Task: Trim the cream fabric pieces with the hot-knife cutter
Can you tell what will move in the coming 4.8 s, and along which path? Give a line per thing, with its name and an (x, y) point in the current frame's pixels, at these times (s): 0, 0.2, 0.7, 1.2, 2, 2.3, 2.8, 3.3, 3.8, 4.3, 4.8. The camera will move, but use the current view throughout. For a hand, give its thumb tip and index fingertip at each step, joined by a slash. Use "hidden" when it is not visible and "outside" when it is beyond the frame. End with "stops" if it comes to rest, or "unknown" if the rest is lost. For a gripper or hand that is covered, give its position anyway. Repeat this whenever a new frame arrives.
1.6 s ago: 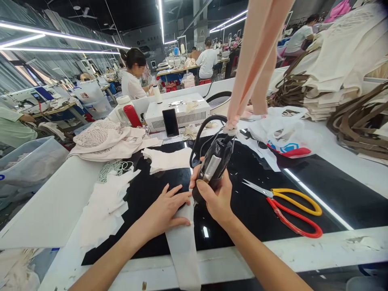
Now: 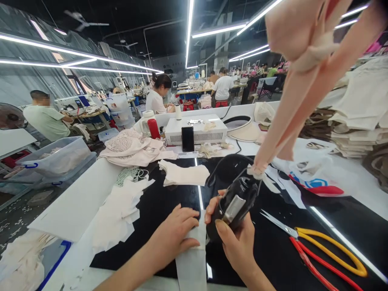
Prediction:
black hot-knife cutter: (233, 207) (236, 206) (246, 205) (257, 218) (268, 225) (243, 195) (226, 185) (229, 192) (240, 196) (233, 197) (232, 197)
cream fabric piece: (192, 260) (196, 252) (189, 249) (185, 258) (188, 258) (190, 260) (191, 259) (190, 261) (189, 258) (190, 258) (187, 259)
left hand: (196, 249)/(199, 229) (195, 246)/(195, 246) (192, 249)/(199, 253) (190, 223)/(203, 224) (187, 228)/(198, 231) (190, 232)/(199, 233) (191, 233)/(200, 232) (192, 233)/(201, 234) (192, 234)/(201, 232) (190, 239)/(201, 242) (192, 245)/(203, 245)
right hand: (214, 215)/(219, 198) (214, 215)/(222, 195) (216, 214)/(226, 200) (228, 222)/(235, 206) (239, 231)/(243, 208) (219, 201)/(226, 187) (205, 192)/(213, 181) (210, 197)/(218, 185) (217, 201)/(225, 187) (213, 205)/(221, 189) (212, 205)/(220, 191)

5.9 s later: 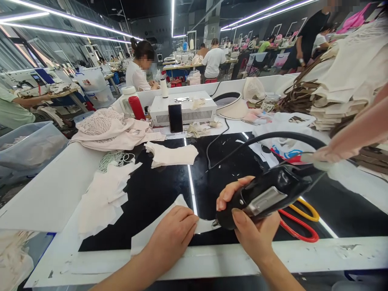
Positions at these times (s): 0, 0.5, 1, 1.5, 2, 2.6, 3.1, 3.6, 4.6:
black hot-knife cutter: (267, 196) (262, 195) (254, 197) (250, 193) (238, 188) (233, 187) (268, 148) stops
cream fabric piece: (170, 225) (170, 224) (170, 223) (170, 224) (170, 224) (170, 223) (171, 208) (171, 194) (174, 159)
left hand: (195, 222)/(199, 226) (190, 227)/(201, 228) (189, 229)/(200, 229) (191, 229)/(201, 228) (188, 231)/(201, 227) (188, 227)/(198, 229) unknown
right hand: (231, 204)/(240, 184) (227, 201)/(238, 182) (222, 204)/(232, 185) (219, 199)/(229, 183) (211, 194)/(221, 181) (208, 194)/(220, 177) unknown

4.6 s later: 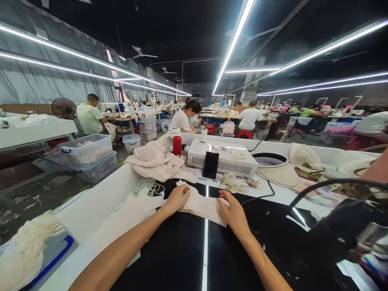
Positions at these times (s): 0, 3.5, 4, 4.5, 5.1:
black hot-knife cutter: (339, 238) (339, 238) (339, 238) outside outside
cream fabric piece: hidden (202, 259) (195, 267) stops
left hand: (195, 191)/(192, 189) outside outside outside outside
right hand: (216, 196)/(219, 193) (248, 243)/(226, 228) outside/(241, 281) outside outside/(303, 259)

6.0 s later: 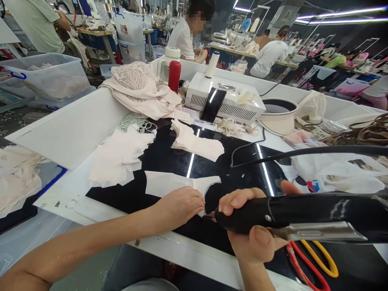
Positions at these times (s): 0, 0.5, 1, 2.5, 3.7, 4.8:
black hot-knife cutter: (303, 218) (303, 219) (302, 219) (298, 211) (295, 217) (307, 196)
cream fabric piece: (182, 187) (182, 185) (182, 186) (180, 186) (181, 186) (170, 206)
left hand: (202, 208)/(202, 213) (201, 205)/(202, 207) (197, 208)/(199, 214) (194, 209)/(198, 214) (196, 214)/(202, 213) (215, 210)/(210, 213)
right hand: (256, 224)/(287, 184) (255, 222)/(288, 184) (256, 222)/(286, 185) (257, 215)/(286, 180) (248, 217)/(274, 186) (272, 192)/(287, 186)

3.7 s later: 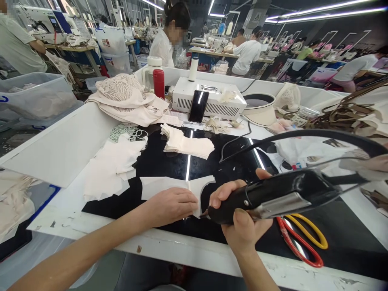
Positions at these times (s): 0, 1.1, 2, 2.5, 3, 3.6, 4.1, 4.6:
black hot-knife cutter: (273, 198) (286, 179) (274, 175) (274, 175) (279, 177) (280, 181) (292, 190) (295, 193)
cream fabric piece: (177, 188) (168, 209) (168, 205) (167, 205) (168, 205) stops
left hand: (194, 213)/(201, 211) (212, 206)/(208, 210) (208, 198)/(205, 203) (209, 201)/(207, 205) (211, 202)/(210, 205) (213, 204)/(210, 207) (215, 207)/(212, 208) (210, 211)/(207, 212)
right hand: (234, 206)/(254, 174) (254, 179)/(268, 172) (237, 179)/(256, 174) (239, 178)/(256, 174) (244, 179)/(259, 177) (242, 181)/(257, 179) (251, 187)/(272, 186) (252, 191)/(275, 185)

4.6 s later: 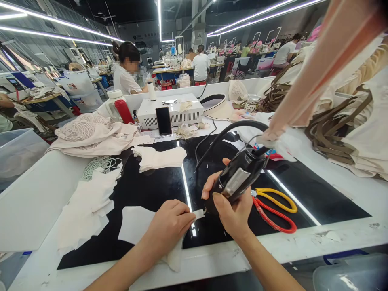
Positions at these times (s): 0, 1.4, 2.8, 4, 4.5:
black hot-knife cutter: (236, 178) (239, 176) (242, 182) (247, 200) (228, 187)
cream fabric piece: (156, 229) (163, 229) (162, 231) (170, 221) (172, 220)
left hand: (195, 217)/(195, 220) (184, 219)/(192, 221) (182, 221)/(190, 219) (209, 271)/(199, 228) (211, 271)/(200, 230)
right hand: (208, 187)/(221, 176) (213, 185)/(224, 161) (215, 193)/(226, 167) (216, 211)/(232, 176) (202, 196)/(215, 166)

